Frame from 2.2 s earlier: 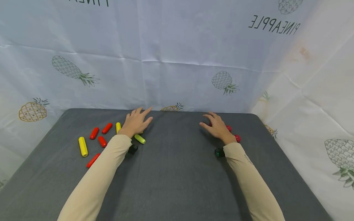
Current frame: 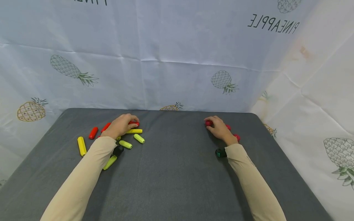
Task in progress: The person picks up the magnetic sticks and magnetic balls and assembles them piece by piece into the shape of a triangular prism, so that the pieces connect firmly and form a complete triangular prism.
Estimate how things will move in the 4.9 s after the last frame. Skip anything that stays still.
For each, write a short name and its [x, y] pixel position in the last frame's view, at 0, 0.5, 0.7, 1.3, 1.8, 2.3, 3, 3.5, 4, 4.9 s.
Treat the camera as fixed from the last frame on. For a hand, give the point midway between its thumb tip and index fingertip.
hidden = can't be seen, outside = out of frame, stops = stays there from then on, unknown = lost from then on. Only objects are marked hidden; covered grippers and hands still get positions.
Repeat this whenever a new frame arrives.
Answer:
short red magnetic stick: [134, 123] [139, 122] [141, 123] [147, 126] [151, 130] [158, 136] [165, 143] [170, 146] [171, 148] [169, 151]
red magnetic ball: [209, 123] [205, 124] [204, 124] [199, 127] [196, 130] [191, 134] [185, 141] [182, 145] [181, 147] [178, 150]
left hand: [137, 126] [141, 124] [143, 125] [150, 128] [154, 131] [161, 139] [170, 145] [174, 148] [175, 151] [173, 153]
right hand: [207, 124] [203, 125] [201, 126] [197, 128] [193, 131] [188, 136] [182, 144] [179, 147] [178, 150] [186, 147]

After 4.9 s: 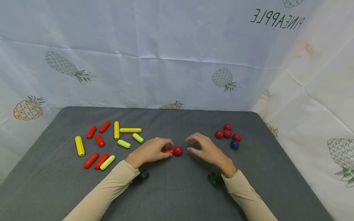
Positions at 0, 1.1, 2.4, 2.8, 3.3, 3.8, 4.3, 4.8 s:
short red magnetic stick: [168, 152] [165, 158] [175, 159] [178, 157] [178, 155] stops
red magnetic ball: [178, 150] [174, 147] [170, 149] [168, 150] stops
red magnetic ball: [219, 134] [219, 134] [220, 133] [216, 137] [211, 138] [205, 141] [199, 145] [194, 148]
right hand: [186, 147] [206, 137] [218, 135] [216, 138] [211, 140] [204, 143] [197, 147] [192, 151]

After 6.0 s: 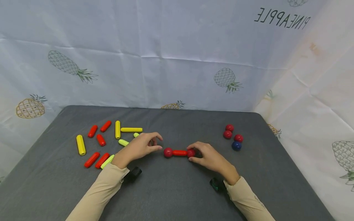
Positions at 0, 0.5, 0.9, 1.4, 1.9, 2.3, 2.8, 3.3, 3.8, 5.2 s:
red magnetic ball: [168, 152] [168, 152] [168, 152] [168, 152] [168, 150] [169, 148] [169, 147] stops
short lime-green magnetic stick: [137, 135] [137, 135] [137, 135] [142, 140] [147, 143] [152, 145] [154, 146] [156, 148] [159, 152] [168, 157]
left hand: [161, 147] [150, 142] [145, 143] [142, 143] [149, 145] [153, 147] [155, 149] [157, 151] [160, 152] [166, 155]

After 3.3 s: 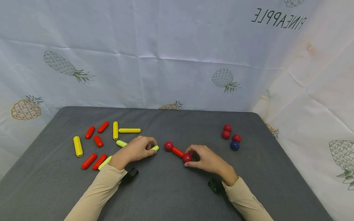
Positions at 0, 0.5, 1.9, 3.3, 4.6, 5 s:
red magnetic ball: [188, 158] [187, 158] [187, 157] [188, 151] stops
short lime-green magnetic stick: [154, 149] [156, 153] [166, 158] [170, 161] stops
left hand: [155, 151] [158, 153] [164, 156] [166, 151] stops
right hand: [185, 161] [185, 161] [185, 160] [201, 150] [224, 145] [230, 145]

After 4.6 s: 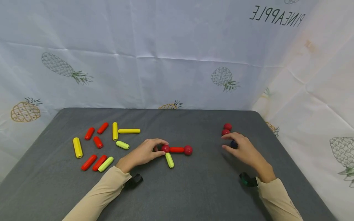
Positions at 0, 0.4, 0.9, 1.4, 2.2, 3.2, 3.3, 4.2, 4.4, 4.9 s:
red magnetic ball: [188, 150] [188, 150] [188, 150] [188, 150] [188, 149] [187, 147] [187, 147] [186, 145] stops
blue magnetic ball: [234, 144] [234, 144] [234, 145] [231, 147] [220, 147] [205, 151] [202, 152] [187, 164] [185, 165] [184, 168]
right hand: [224, 145] [230, 144] [233, 146] [230, 149] [219, 149] [202, 154] [200, 155] [185, 168] [183, 169] [182, 164]

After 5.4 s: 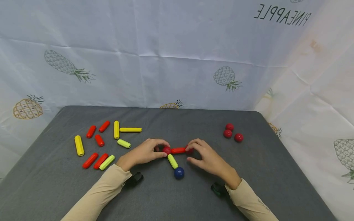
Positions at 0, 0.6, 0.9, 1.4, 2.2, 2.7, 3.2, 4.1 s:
short red magnetic stick: [178, 150] [178, 152] [178, 153] [178, 154] [178, 155] [178, 156] [177, 157] [175, 158]
red magnetic ball: [189, 150] [189, 155] [189, 157] [189, 159] [189, 161] [188, 163] [187, 164] [184, 166]
short lime-green magnetic stick: [173, 161] [169, 160] [168, 160] [168, 161] [167, 161] [166, 160] [165, 160] [163, 159]
blue magnetic ball: [179, 173] [171, 174] [169, 174] [168, 174] [166, 175] [163, 174] [162, 173] [157, 172]
short lime-green magnetic stick: [124, 144] [124, 144] [124, 144] [124, 144] [124, 144] [125, 146] [132, 148] [146, 153]
left hand: [168, 153] [165, 150] [159, 149] [143, 145] [127, 147] [127, 148] [133, 149] [148, 155]
right hand: [187, 158] [187, 159] [187, 160] [187, 162] [187, 164] [186, 165] [185, 167] [182, 169]

